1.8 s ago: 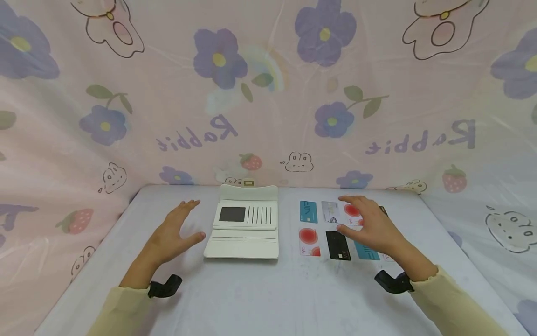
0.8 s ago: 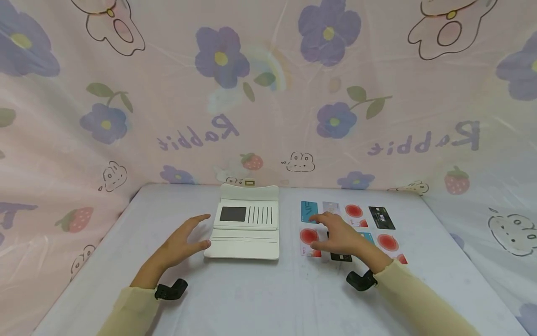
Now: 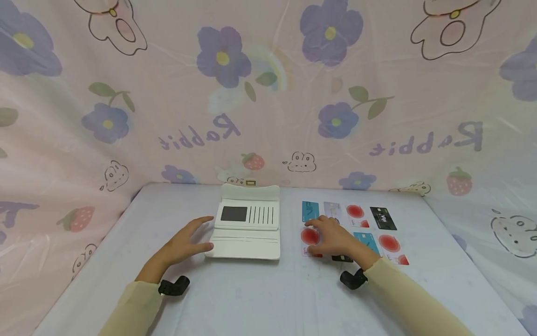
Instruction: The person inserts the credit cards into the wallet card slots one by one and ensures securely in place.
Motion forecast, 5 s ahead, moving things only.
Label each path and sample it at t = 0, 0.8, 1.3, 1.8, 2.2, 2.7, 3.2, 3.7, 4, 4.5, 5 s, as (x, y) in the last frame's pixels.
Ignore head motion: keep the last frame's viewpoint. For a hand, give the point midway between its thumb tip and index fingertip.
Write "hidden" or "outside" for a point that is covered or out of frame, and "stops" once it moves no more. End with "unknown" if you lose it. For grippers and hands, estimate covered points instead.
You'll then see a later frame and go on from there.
white card with red circle: (311, 243) (311, 243) (311, 243) (312, 243) (311, 242) (312, 242) (312, 242) (304, 234) (297, 231) (282, 226) (266, 226)
right hand: (309, 240) (309, 241) (308, 242) (308, 242) (308, 240) (311, 234) (314, 231) (307, 225) (304, 220) (293, 218) (278, 217)

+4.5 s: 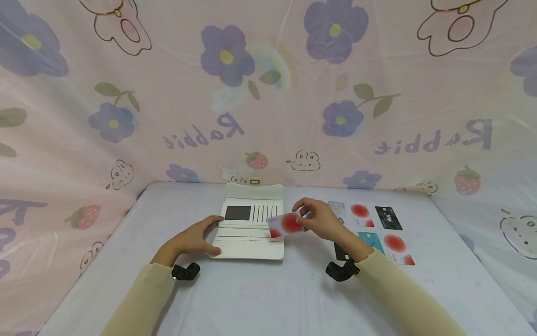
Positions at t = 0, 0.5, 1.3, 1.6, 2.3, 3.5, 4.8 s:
white card with red circle: (285, 225) (269, 225) (248, 220) (243, 220) (239, 219) (235, 224) (233, 227)
right hand: (297, 218) (281, 216) (263, 221) (257, 222) (253, 223) (248, 225) (245, 226)

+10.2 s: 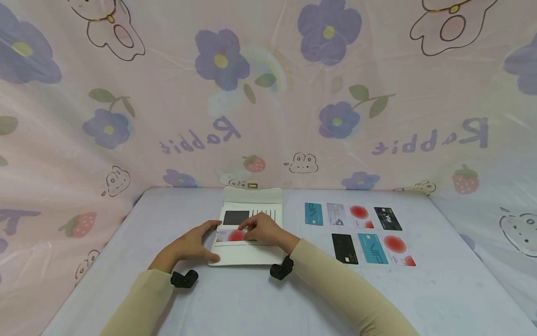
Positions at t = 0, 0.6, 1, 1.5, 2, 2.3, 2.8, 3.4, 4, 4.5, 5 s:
right hand: (242, 236) (243, 238) (243, 238) (243, 238) (243, 239) (243, 239) (242, 240) (243, 241) (241, 238) (243, 234) (254, 233)

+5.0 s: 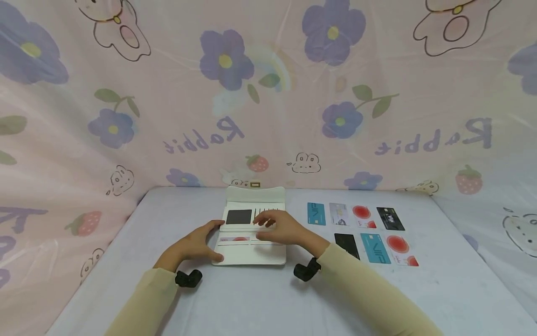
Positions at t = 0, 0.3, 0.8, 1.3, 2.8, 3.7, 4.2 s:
right hand: (257, 232) (264, 230) (280, 230) (297, 231) (341, 246) stops

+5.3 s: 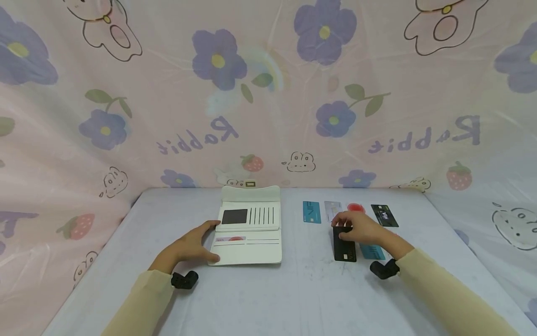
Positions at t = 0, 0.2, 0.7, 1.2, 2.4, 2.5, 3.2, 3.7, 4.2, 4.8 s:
plain black chip card: (345, 244) (345, 243) (336, 239) (315, 236) (282, 229) (280, 229) (260, 230) (246, 230) (236, 227) (232, 227)
right hand: (339, 233) (340, 231) (337, 227) (323, 224) (298, 223) (295, 224) (275, 224) (261, 226) (252, 227) (248, 229)

